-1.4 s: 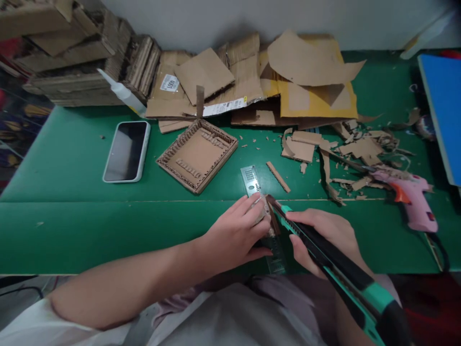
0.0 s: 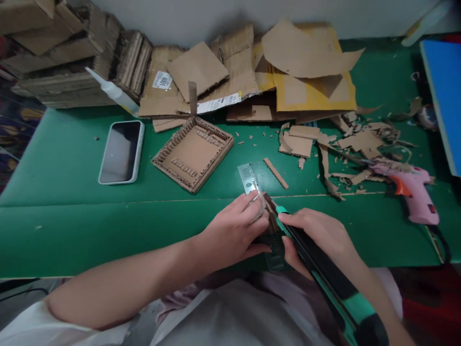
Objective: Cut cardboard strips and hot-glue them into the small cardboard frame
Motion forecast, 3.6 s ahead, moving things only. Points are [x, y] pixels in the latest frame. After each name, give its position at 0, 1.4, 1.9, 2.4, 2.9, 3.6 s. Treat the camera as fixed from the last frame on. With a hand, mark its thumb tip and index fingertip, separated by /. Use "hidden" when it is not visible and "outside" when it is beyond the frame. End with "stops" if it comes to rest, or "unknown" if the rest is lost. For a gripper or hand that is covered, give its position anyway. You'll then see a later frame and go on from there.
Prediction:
green and black utility knife: [323, 270] [329, 270] [323, 274] [330, 274] [332, 274] [355, 269]
right hand: [287, 239]/[279, 222] [293, 238]/[286, 221] [289, 240]/[282, 225] [296, 244]/[286, 226] [297, 243]/[288, 228] [312, 238]/[310, 222]

